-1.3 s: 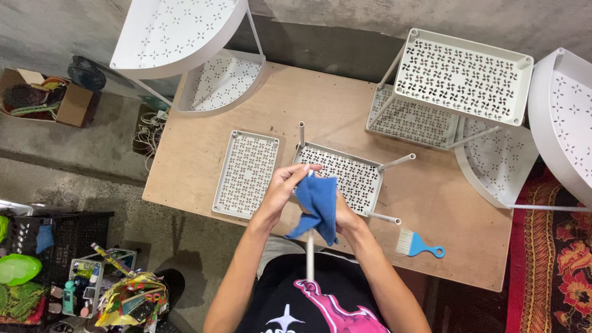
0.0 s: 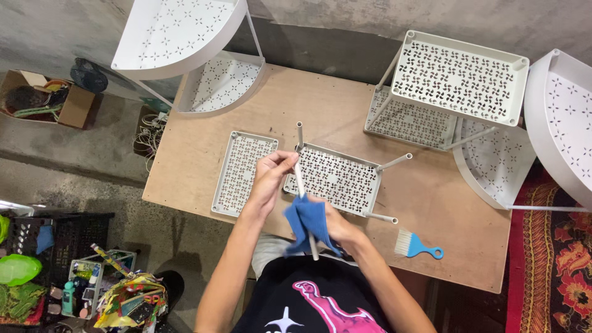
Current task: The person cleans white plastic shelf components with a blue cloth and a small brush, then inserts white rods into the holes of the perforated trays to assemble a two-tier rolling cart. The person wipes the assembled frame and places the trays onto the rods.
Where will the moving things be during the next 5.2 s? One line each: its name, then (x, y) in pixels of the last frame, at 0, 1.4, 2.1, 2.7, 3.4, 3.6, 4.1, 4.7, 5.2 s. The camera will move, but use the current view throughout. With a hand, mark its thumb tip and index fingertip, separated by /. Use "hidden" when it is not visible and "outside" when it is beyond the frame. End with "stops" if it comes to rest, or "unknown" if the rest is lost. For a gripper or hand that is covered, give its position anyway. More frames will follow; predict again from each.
blue cloth: (309, 225) (303, 243) (331, 200) (333, 176) (486, 153) (463, 181) (393, 218) stops
white plastic rod: (305, 205) (290, 195) (327, 171) (318, 189) (295, 202) (281, 191) (297, 176) (300, 181) (296, 184)
left hand: (295, 156)/(298, 157) (273, 138)/(274, 139) (298, 187)/(287, 181) (306, 218)/(303, 215) (285, 234)/(284, 227) (279, 217)/(276, 211) (293, 197)/(293, 190) (297, 193)/(286, 183) (295, 191)/(288, 185)
right hand: (302, 204)/(296, 210) (294, 221)/(286, 228) (322, 184)/(315, 190) (336, 161)/(319, 163) (504, 133)/(485, 140) (476, 158)/(474, 158) (377, 175)/(377, 159) (294, 179)/(294, 180) (287, 187)/(286, 186)

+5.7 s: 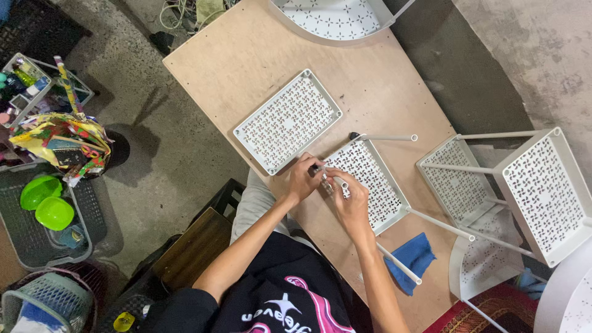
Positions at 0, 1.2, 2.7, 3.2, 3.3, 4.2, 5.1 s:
white perforated rectangular tray: (288, 122) (288, 122) (433, 188) (432, 203) (427, 204) (419, 205) (428, 207)
left hand: (323, 171)/(322, 163) (326, 172)/(322, 157) (366, 202)/(356, 157) (346, 178)/(349, 159) (346, 177)/(348, 157) (341, 187)/(360, 168) (359, 188)/(355, 190)
right hand: (331, 180)/(329, 172) (334, 178)/(335, 163) (489, 249)/(484, 227) (471, 257)/(466, 234) (465, 256)/(462, 234) (455, 252)/(452, 232) (468, 244)/(465, 231)

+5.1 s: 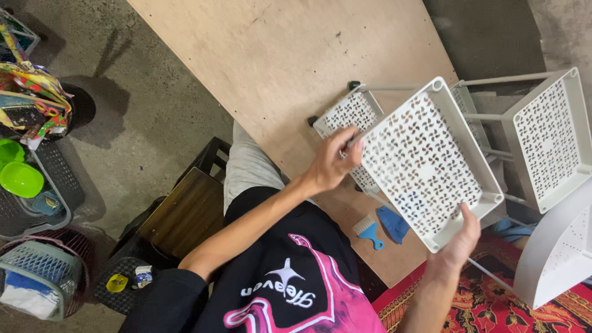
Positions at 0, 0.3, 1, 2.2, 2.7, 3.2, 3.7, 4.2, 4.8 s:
white perforated rectangular tray: (428, 168) (430, 179) (433, 188) (431, 186) (427, 187) (420, 184) (393, 183) (380, 174) (373, 169)
left hand: (363, 152)/(356, 153) (362, 185)/(356, 179) (410, 131)/(420, 112) (402, 121)/(415, 120) (425, 123)/(433, 130) (426, 113)/(397, 123) (443, 115)/(404, 116) (470, 209)/(451, 191) (472, 203)/(456, 191)
right hand: (466, 206)/(462, 192) (476, 204)/(476, 194) (486, 210)/(482, 206) (480, 209)/(478, 204) (471, 208)/(467, 204) (476, 209)/(462, 195) (444, 220)/(437, 204) (431, 215)/(425, 197) (426, 190)/(429, 181)

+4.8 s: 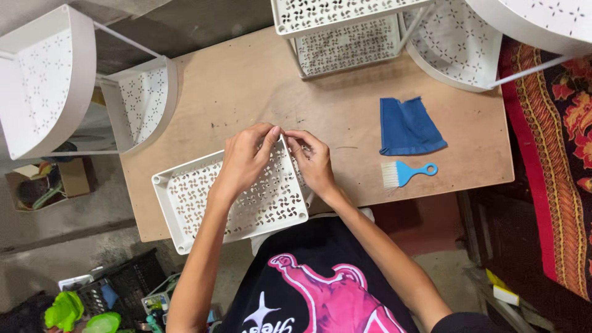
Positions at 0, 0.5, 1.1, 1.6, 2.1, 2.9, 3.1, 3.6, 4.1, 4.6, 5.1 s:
white perforated rectangular tray: (231, 192) (228, 196) (226, 198) (232, 194) (231, 194) (229, 191) (226, 187) (255, 186) (278, 152) (272, 148) (236, 160)
small blue brush: (406, 173) (406, 173) (406, 173) (406, 173) (406, 173) (406, 173) (406, 173) (406, 173) (405, 177) (461, 120) (238, 178)
left hand: (278, 129)/(276, 129) (276, 133)/(275, 134) (289, 140)/(273, 139) (292, 134)/(280, 134) (290, 133)/(277, 133) (183, 191)/(154, 171) (179, 188)/(155, 167) (190, 222)/(205, 206) (216, 193)/(236, 186) (210, 176)/(229, 160) (195, 211)/(193, 166)
right hand: (289, 141)/(285, 132) (284, 155)/(277, 136) (310, 204)/(301, 183) (311, 218)/(311, 201) (298, 207)/(287, 188) (268, 173)/(275, 128) (249, 170)/(258, 118) (413, 184)/(412, 164) (417, 190)/(424, 182) (467, 130)/(478, 126) (240, 176)/(233, 163)

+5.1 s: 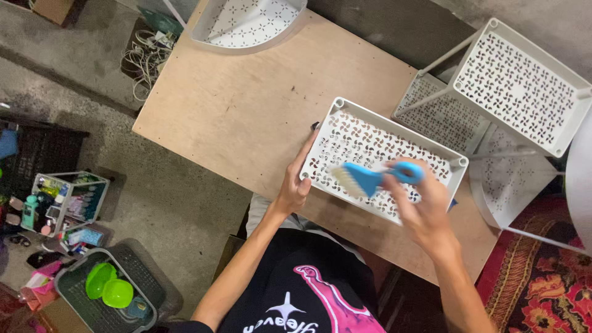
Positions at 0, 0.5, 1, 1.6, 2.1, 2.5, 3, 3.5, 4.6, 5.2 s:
white perforated rectangular tray: (381, 161) (379, 164) (382, 163) (382, 168) (384, 168) (384, 170) (402, 157) (410, 141) (408, 175) (418, 214)
white wheeled cart base with upright rods: hidden hidden hidden hidden hidden hidden (365, 198) (382, 204) (355, 204) (342, 182)
small blue brush: (375, 178) (323, 174) (347, 185) (408, 176) (437, 198) (433, 206) (482, 252) (364, 207) (398, 161) (378, 139)
left hand: (311, 177)/(315, 131) (309, 170)/(312, 132) (314, 173)/(313, 132) (322, 172)/(314, 134) (321, 173)/(316, 136) (320, 172)/(316, 137) (335, 167)/(326, 131) (319, 150)/(330, 124) (357, 189)/(331, 133) (372, 231)/(327, 154)
right hand: (386, 180)/(389, 166) (337, 179)/(331, 162) (363, 188)/(359, 177) (419, 177)/(418, 166) (448, 194)/(449, 183) (439, 219)/(439, 204) (507, 274)/(513, 269) (379, 231)/(388, 229) (421, 153)/(428, 143) (379, 122)/(379, 105)

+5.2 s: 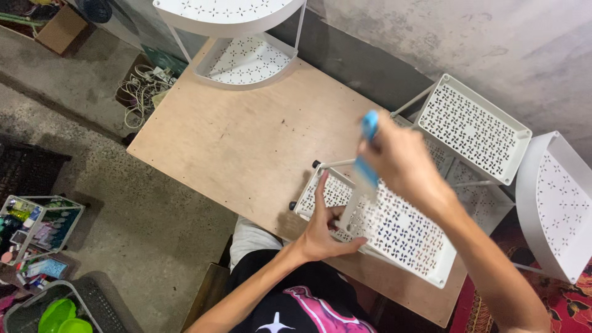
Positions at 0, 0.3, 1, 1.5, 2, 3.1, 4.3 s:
white perforated rectangular tray: (401, 225) (395, 227) (356, 257) (349, 272) (343, 273) (298, 211) (309, 182)
white wheeled cart base with upright rods: (333, 201) (330, 194) (364, 206) (346, 210) (351, 213) (356, 208) (371, 214)
small blue brush: (367, 159) (406, 139) (389, 170) (372, 210) (414, 226) (455, 227) (447, 231)
left hand: (361, 241)/(323, 172) (344, 243)/(334, 182) (298, 265)/(296, 219) (292, 282)/(295, 231) (286, 282)/(292, 245) (261, 180)/(268, 185) (273, 157)/(278, 159)
right hand: (368, 143)/(368, 131) (407, 119)/(410, 105) (414, 149)/(408, 142) (371, 184)/(367, 181) (420, 207)/(418, 202) (479, 246)/(470, 236) (475, 260)/(445, 249)

